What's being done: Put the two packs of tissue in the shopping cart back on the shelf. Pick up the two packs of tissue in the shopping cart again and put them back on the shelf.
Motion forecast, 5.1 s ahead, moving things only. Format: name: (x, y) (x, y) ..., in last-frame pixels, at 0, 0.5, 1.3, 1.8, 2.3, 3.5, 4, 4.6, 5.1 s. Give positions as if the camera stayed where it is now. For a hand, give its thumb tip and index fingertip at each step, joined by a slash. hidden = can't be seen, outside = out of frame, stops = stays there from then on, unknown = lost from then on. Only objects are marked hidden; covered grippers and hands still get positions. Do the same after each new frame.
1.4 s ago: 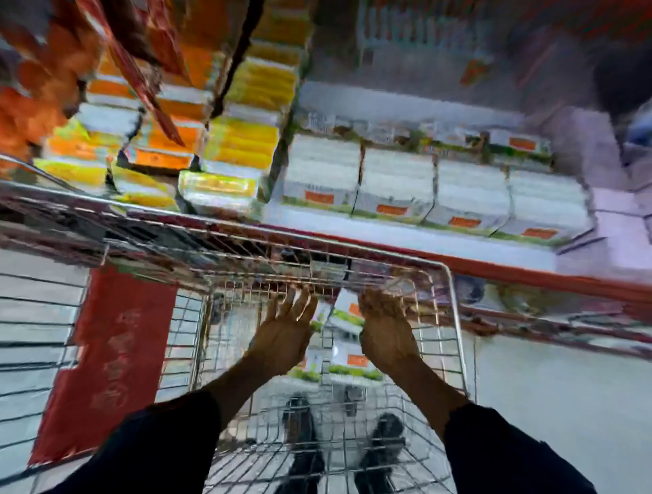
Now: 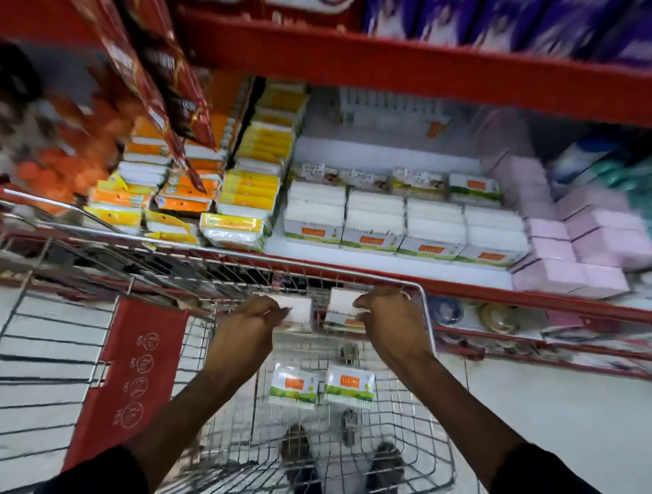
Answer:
white and green tissue pack: (291, 313) (307, 227) (321, 239) (324, 240) (325, 241) (308, 240) stops
white and green tissue pack: (347, 311) (378, 236) (362, 244) (363, 244) (362, 246) (372, 248) stops
white and green tissue pack: (293, 385) (293, 385) (293, 385) (293, 385) (293, 385) (293, 385) (301, 386) (302, 348) (393, 261)
white and green tissue pack: (349, 385) (349, 385) (349, 385) (349, 385) (349, 385) (349, 385) (341, 386) (348, 348) (465, 259)
left hand: (261, 333)/(284, 313) (269, 258)/(296, 230) (288, 253)/(312, 240) (290, 253)/(315, 239) (288, 252)/(317, 233) (299, 381)/(300, 344) (288, 382)/(299, 364) (271, 367)/(292, 351) (342, 284)/(371, 258)
right hand: (366, 313)/(353, 300) (402, 242)/(386, 227) (383, 251)/(370, 241) (380, 251)/(368, 236) (383, 252)/(365, 239) (349, 386)/(348, 345) (355, 385)/(352, 366) (368, 352)/(360, 344) (493, 269)/(475, 255)

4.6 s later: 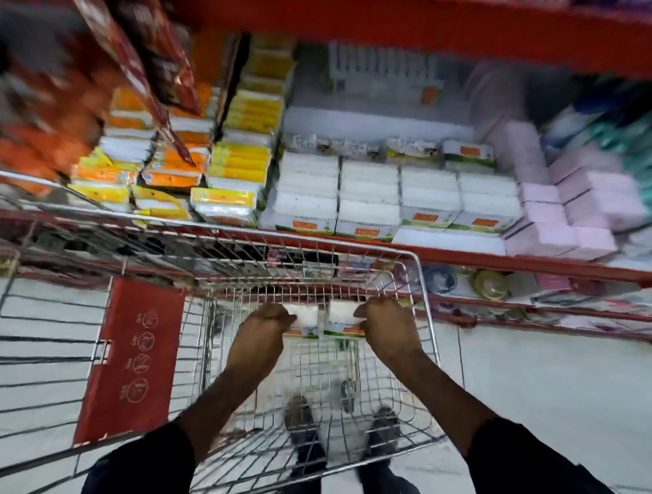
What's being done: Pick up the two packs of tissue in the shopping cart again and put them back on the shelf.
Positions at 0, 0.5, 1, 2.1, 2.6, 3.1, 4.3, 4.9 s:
white and green tissue pack: (301, 320) (418, 224) (520, 197) (454, 226) (439, 228) (426, 230) stops
white and green tissue pack: (345, 319) (479, 222) (557, 205) (513, 226) (508, 225) stops
left hand: (271, 340)/(291, 325) (337, 254)/(366, 227) (437, 228)/(459, 209) (429, 240)/(444, 231) (423, 250)/(438, 227) (426, 241)/(445, 225) (344, 227)/(338, 206) (307, 237)/(324, 205)
right hand: (365, 322)/(356, 315) (485, 234)/(467, 221) (542, 218)/(525, 202) (521, 243)/(502, 234) (507, 241)/(501, 228) (510, 243)/(486, 223) (386, 251)/(373, 217) (388, 236)/(354, 195)

